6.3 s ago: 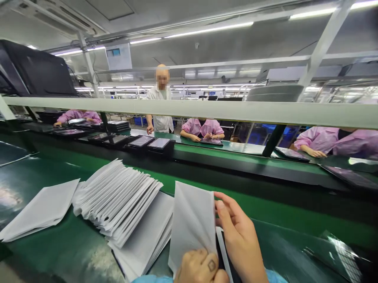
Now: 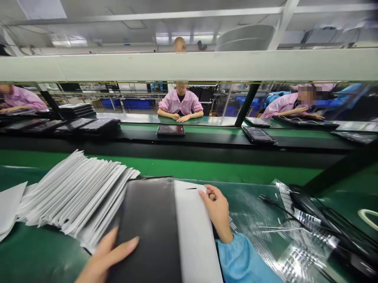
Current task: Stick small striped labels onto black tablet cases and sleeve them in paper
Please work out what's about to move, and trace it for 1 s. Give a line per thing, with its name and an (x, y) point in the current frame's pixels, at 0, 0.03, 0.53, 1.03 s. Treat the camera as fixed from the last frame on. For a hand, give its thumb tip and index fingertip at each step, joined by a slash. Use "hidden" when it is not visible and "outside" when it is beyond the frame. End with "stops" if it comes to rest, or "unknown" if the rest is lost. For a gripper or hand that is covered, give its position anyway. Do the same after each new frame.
black tablet case: (164, 229) (164, 229) (184, 227) (184, 227)
white paper sleeve: (194, 234) (201, 234) (209, 226) (209, 226)
white paper sleeve: hidden hidden (136, 204) (153, 200)
right hand: (200, 191)/(203, 188) (202, 191)/(205, 188) (210, 191)/(208, 192) (158, 173)/(155, 172)

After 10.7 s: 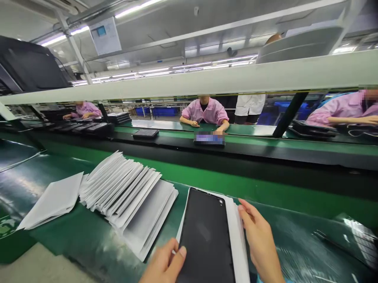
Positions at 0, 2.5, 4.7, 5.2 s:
left hand: (182, 241)/(180, 249) (220, 183)/(222, 180) unknown
right hand: (240, 204)/(238, 200) (238, 205)/(236, 219) (352, 276)/(359, 275) outside/(299, 271)

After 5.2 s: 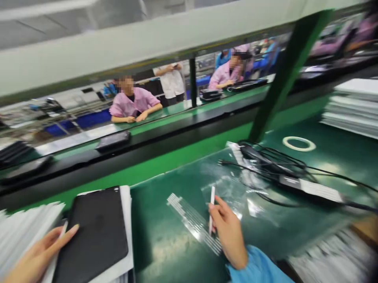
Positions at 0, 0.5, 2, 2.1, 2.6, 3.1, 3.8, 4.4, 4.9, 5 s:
black tablet case: hidden (165, 193) (204, 181) (204, 180) (207, 190) (211, 191) (203, 195) (199, 196) (197, 198) (193, 197)
white paper sleeve: hidden (175, 163) (173, 184) (173, 186) (174, 189) (179, 187) (177, 189) (176, 185) (175, 183) (170, 181)
metal tweezers: (212, 209) (227, 214) (227, 224) (229, 225) (236, 213) (238, 212) (237, 213) (225, 225) (225, 226) (228, 226)
right hand: (212, 206)/(214, 198) (231, 210)/(232, 212) (221, 230)/(223, 228) (225, 230)/(228, 228) (222, 212)/(230, 211) (220, 210)/(228, 216) (221, 215)/(228, 214) (215, 229)/(221, 230) (214, 228)/(220, 230) (219, 228)/(225, 230)

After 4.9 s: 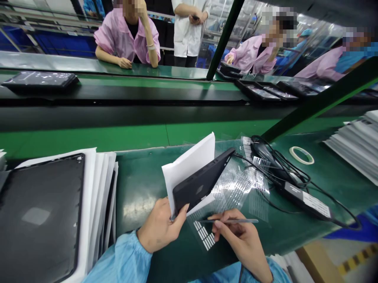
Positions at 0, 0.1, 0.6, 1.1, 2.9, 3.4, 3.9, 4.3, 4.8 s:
black tablet case: (202, 185) (198, 183) (195, 180) (198, 178) (151, 193) stops
white paper sleeve: (189, 165) (184, 162) (176, 163) (179, 165) (184, 271) stops
black tablet case: (38, 218) (38, 218) (38, 218) (38, 218) hidden hidden hidden (220, 179) (230, 180)
white paper sleeve: (87, 208) (87, 208) (87, 208) (87, 208) hidden hidden hidden (201, 149) (210, 155)
metal tweezers: (230, 221) (234, 221) (226, 223) (223, 219) (209, 217) (242, 221) (250, 227) (246, 227) (246, 228)
left hand: (185, 206)/(186, 211) (184, 206)/(188, 202) (184, 204)/(189, 198) (185, 205)/(190, 203) unknown
right hand: (218, 221)/(222, 223) (222, 222)/(227, 224) (211, 218)/(219, 220) (206, 216)/(212, 219) (210, 221)/(206, 219) (234, 223)/(233, 219) (237, 224)/(241, 224) (234, 224)/(239, 226) (231, 224)/(237, 227)

